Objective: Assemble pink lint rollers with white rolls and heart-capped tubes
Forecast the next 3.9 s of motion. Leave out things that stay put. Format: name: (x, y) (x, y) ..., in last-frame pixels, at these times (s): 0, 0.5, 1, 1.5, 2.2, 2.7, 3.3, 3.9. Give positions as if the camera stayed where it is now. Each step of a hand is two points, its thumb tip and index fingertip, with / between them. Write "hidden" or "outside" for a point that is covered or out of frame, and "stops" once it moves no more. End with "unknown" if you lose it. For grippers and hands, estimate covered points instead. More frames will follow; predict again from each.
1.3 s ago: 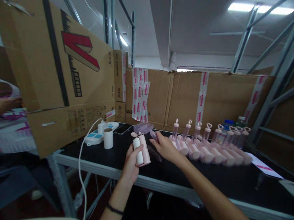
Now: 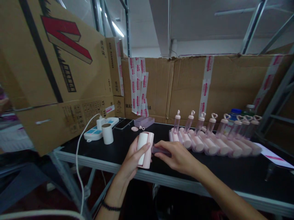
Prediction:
pink roller head with white roll: (145, 150) (142, 148) (135, 154) (118, 160) (102, 155) (104, 160) (117, 184) (116, 186)
translucent purple handle tube: (161, 150) (158, 146) (137, 131) (111, 133) (123, 138) (127, 140) (131, 143) (132, 144)
pink heart-loop cap: hidden hidden hidden (139, 138) (122, 131) (124, 135) (128, 139) (129, 140)
left hand: (153, 144)/(149, 137) (148, 142)/(145, 132) (138, 143)/(138, 138) (117, 134)/(118, 139) (128, 139)/(130, 139) (131, 141)/(131, 137) (135, 143)/(140, 138) (138, 143)/(142, 138)
right hand: (157, 155)/(154, 153) (153, 150)/(153, 150) (130, 136)/(136, 133) (136, 134)/(138, 132) (122, 124)/(130, 131) (125, 128)/(131, 135) (129, 132)/(135, 138) (130, 133)/(137, 139)

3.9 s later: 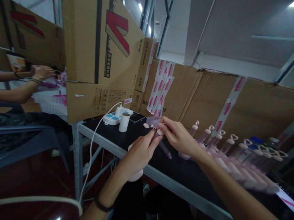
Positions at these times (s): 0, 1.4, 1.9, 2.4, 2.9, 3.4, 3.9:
pink roller head with white roll: (135, 168) (133, 143) (135, 143) (138, 135) (147, 137) (159, 142) (159, 146)
translucent purple handle tube: (154, 136) (126, 123) (124, 122) (120, 123) (123, 128) (133, 132) (139, 135)
pink heart-loop cap: (160, 131) (124, 108) (118, 108) (102, 114) (99, 123) (108, 127) (117, 127)
translucent purple roller cover: (155, 122) (157, 122) (161, 125) (164, 130) (169, 136) (164, 145) (160, 148)
left hand: (161, 137)/(164, 134) (131, 119)/(130, 120) (133, 118)/(125, 118) (122, 118)/(121, 120) (124, 121)/(122, 124) (134, 126)/(133, 129) (142, 128)/(144, 131)
right hand: (159, 125)/(164, 133) (158, 120)/(161, 118) (162, 122)/(165, 121) unknown

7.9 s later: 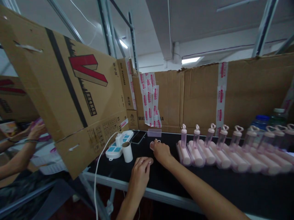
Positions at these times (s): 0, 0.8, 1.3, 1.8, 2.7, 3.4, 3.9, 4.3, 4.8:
white adhesive roll: (127, 152) (127, 153) (133, 159) (159, 178) (109, 183) (152, 164) (159, 164) (159, 165) (158, 167)
round pink end disc: (140, 167) (140, 167) (140, 167) (140, 167) (141, 173) (169, 168) (175, 168) (175, 170) (172, 175)
round pink end disc: hidden (154, 169) (159, 164) (166, 165) (97, 180) (141, 162) (149, 159) stops
pink U-shaped roller frame: (153, 145) (162, 149) stops
left hand: (149, 163)/(154, 162) (130, 152)/(121, 149) (138, 153)/(132, 148) (162, 176)/(161, 158) (103, 177)/(104, 174) (148, 159)/(144, 159) (155, 159)/(151, 158) stops
right hand: (157, 149)/(155, 144) (158, 174)/(152, 173) (163, 158)/(161, 163) (166, 158)/(164, 162) (142, 185)/(139, 177) (169, 174)/(170, 160) (177, 172)/(174, 163) (176, 171)/(174, 161) (174, 182)/(175, 166)

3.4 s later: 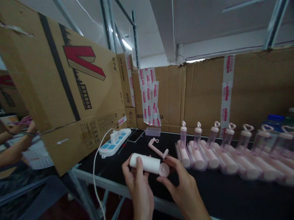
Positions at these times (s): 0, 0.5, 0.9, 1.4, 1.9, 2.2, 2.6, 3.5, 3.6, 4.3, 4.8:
white adhesive roll: (145, 164) (154, 163) (153, 165) (151, 167) (166, 175) (173, 184) (161, 173) (124, 167) (123, 167) (125, 166) (129, 164)
round pink end disc: (164, 170) (171, 170) (170, 172) (166, 178) (173, 197) (172, 214) (158, 198) (132, 177) (132, 177) hidden hidden
round pink end disc: (131, 160) (140, 158) (138, 159) (137, 158) (158, 154) (173, 156) (162, 149) (119, 153) (118, 153) (119, 155) (123, 153)
pink U-shaped roller frame: (158, 150) (158, 150) (158, 150) (158, 150) (158, 150) (158, 150) (158, 150) (150, 145) (146, 138) (140, 156) (139, 159)
left hand: (138, 157)/(135, 157) (147, 158)/(143, 156) (146, 157)/(142, 156) (144, 157)/(141, 157) (161, 158)/(154, 149) (173, 163)/(162, 150) (163, 158)/(155, 145) (119, 158)/(121, 153) (118, 158)/(120, 153) (120, 156)/(121, 154) (125, 155)/(123, 153)
right hand: (162, 176)/(165, 160) (171, 174)/(169, 164) (170, 172)/(169, 160) (167, 186)/(168, 166) (161, 212)/(174, 156) (161, 212)/(182, 151) (153, 206)/(168, 145) (151, 147)/(151, 145) (148, 143)/(148, 141) (138, 146)/(136, 158) (136, 149)/(135, 161)

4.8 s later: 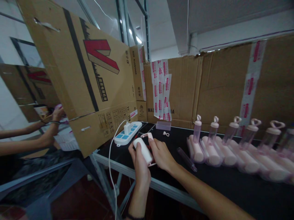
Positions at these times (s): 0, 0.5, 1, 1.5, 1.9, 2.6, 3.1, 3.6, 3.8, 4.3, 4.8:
translucent purple handle tube: (187, 159) (187, 159) (187, 159) (187, 159) (187, 159) (187, 159) (181, 153) (173, 145) (178, 144) (184, 149) (191, 151)
white adhesive roll: (143, 152) (147, 151) (151, 151) (154, 152) (153, 153) (152, 153) (142, 149) (143, 152) (146, 154) (154, 156) (157, 159)
pink U-shaped roller frame: (153, 147) (156, 149) (159, 149) (161, 151) (161, 151) (159, 151) (148, 147) (151, 150) (154, 152) (163, 156) (168, 157)
left hand: (139, 143)/(137, 141) (147, 140)/(142, 138) (154, 142)/(149, 137) (157, 144)/(152, 138) (156, 144)/(151, 138) (154, 143)/(150, 139) (141, 140)/(147, 138) (148, 142)/(148, 143) (154, 142)/(152, 141) (165, 147)/(160, 143) (171, 151)/(160, 143)
right hand: (150, 138)/(148, 149) (151, 136)/(148, 140) (155, 133)/(152, 138) (157, 133)/(155, 140) (158, 133)/(154, 139) (155, 133)/(153, 141) (174, 140)/(174, 141) (169, 139)/(173, 140) (182, 140)/(186, 138) (187, 145)/(189, 147) (189, 147)/(191, 152)

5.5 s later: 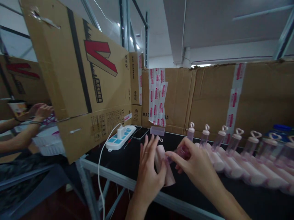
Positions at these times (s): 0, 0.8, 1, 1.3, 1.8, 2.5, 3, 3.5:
translucent purple handle tube: (173, 156) (129, 150) (135, 152) (161, 158) (187, 171) (188, 176) (188, 178) (177, 169)
pink heart-loop cap: (161, 140) (156, 142) (155, 147) (177, 148) (196, 167) (196, 173) (196, 174) (185, 166)
white adhesive roll: hidden hidden hidden (135, 168) (148, 175) (142, 186) (144, 184) (136, 180)
pink U-shaped roller frame: (165, 166) (141, 178) (144, 179) (141, 162) (155, 164) (150, 170) (152, 171) (143, 167)
left hand: (163, 157)/(158, 138) (137, 147)/(137, 155) (142, 149)/(143, 149) (169, 161)/(169, 162) (190, 176)/(188, 176) (190, 181)/(189, 184) (193, 183)/(190, 184) (181, 173)/(179, 174)
right hand: (167, 152)/(178, 155) (155, 145)/(157, 142) (158, 148)/(157, 150) (180, 150)/(180, 159) (194, 163)/(200, 174) (192, 171)/(204, 186) (193, 170)/(206, 187) (179, 158)/(190, 173)

